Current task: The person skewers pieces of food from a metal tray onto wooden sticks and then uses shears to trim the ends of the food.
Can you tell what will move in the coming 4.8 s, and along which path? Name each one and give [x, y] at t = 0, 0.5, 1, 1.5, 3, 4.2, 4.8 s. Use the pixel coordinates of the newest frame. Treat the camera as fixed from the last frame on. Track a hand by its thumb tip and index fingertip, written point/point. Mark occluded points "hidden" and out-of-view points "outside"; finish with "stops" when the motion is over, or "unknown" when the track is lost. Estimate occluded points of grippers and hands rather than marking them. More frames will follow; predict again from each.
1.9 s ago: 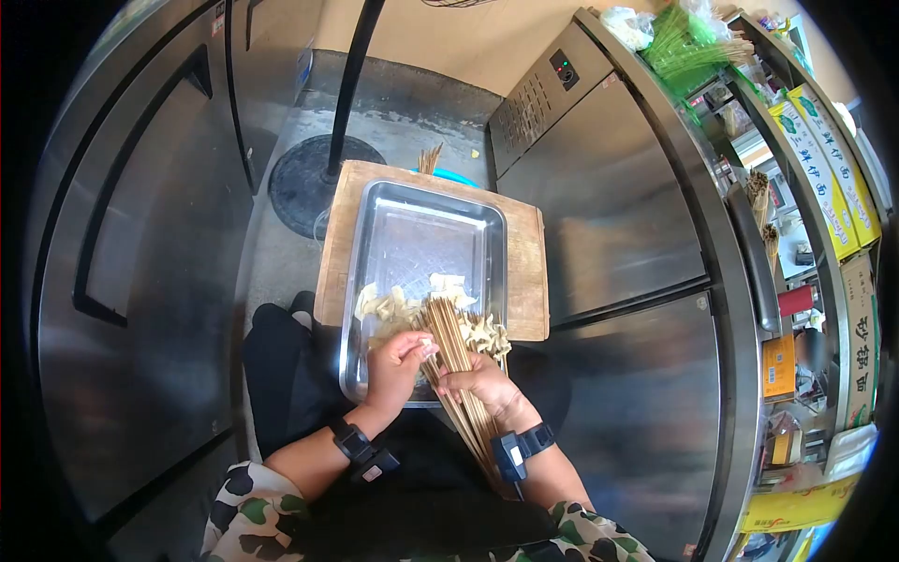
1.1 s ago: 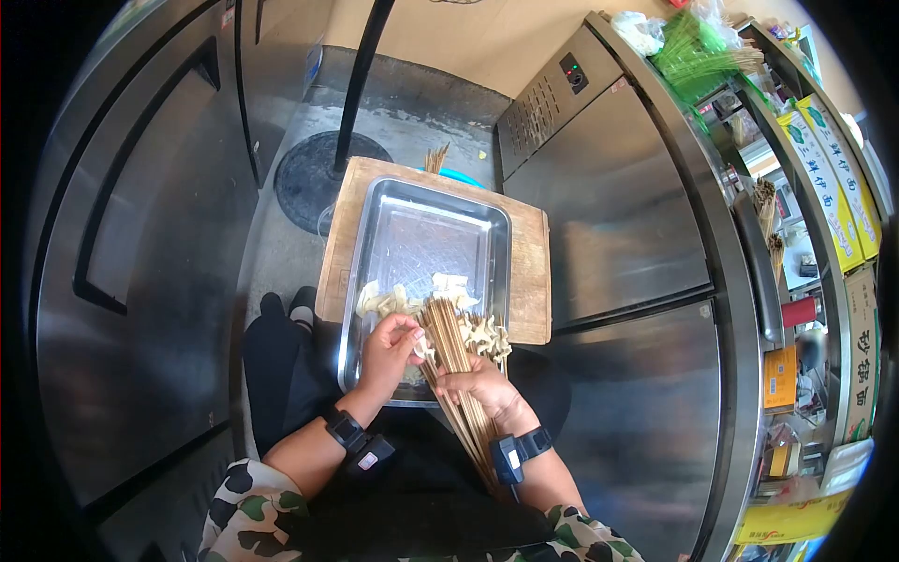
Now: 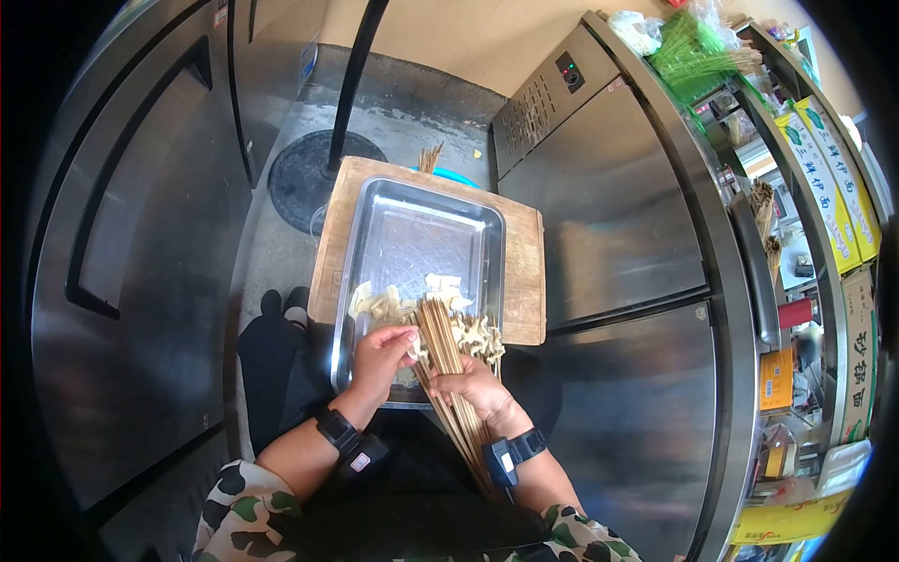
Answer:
left hand: [410, 334]/[416, 330] [413, 339]/[416, 340] [420, 345]/[422, 342] [422, 342]/[415, 347] [424, 343]/[423, 343] [428, 342]/[431, 341] [412, 326]/[421, 327]
right hand: [434, 382]/[433, 376] [433, 382]/[430, 374] [432, 383]/[431, 370] [436, 396]/[437, 378] [444, 391]/[449, 374] [449, 382]/[449, 369] [440, 385]/[439, 377]

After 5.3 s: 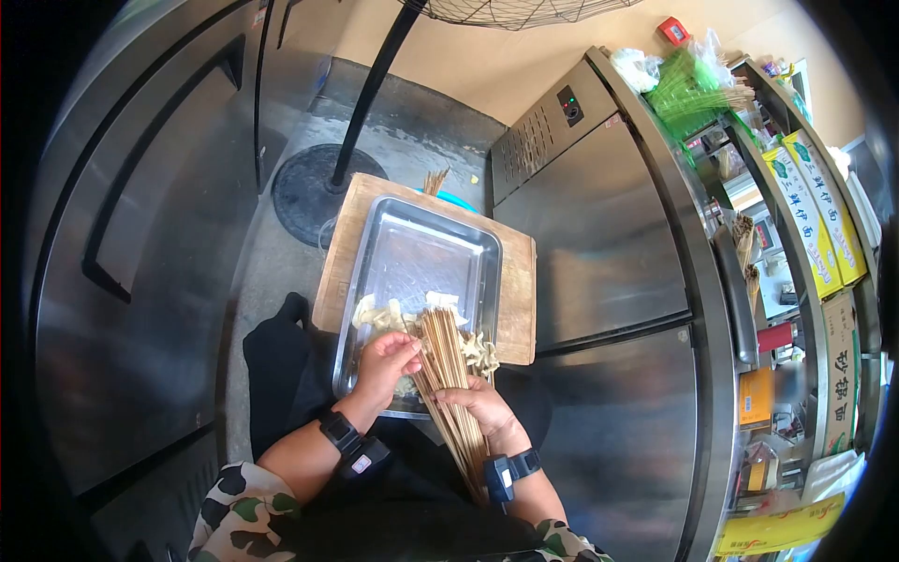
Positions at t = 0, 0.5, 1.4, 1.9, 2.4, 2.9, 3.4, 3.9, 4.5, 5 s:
bundle of wooden skewers: [454, 396] [452, 398] [454, 398] [463, 402] [470, 406] [470, 407] [467, 408] stops
pale food slice: hidden hidden hidden hidden hidden [384, 341] [420, 347] [421, 357] [422, 361] [417, 364]
left hand: [415, 344]/[415, 344] [429, 368]/[428, 370] [423, 361]/[419, 343] [398, 339]/[403, 330] [377, 367]/[388, 360] [383, 347]/[382, 341] [422, 346]/[423, 343] [421, 360]/[425, 355] [424, 353]/[426, 344] [418, 356]/[417, 353]
right hand: [439, 394]/[436, 387] [438, 396]/[433, 388] [437, 395]/[434, 389] [443, 398]/[441, 393] [454, 398]/[454, 398] [456, 400]/[453, 398] [450, 399]/[452, 404] [445, 403]/[448, 406] stops

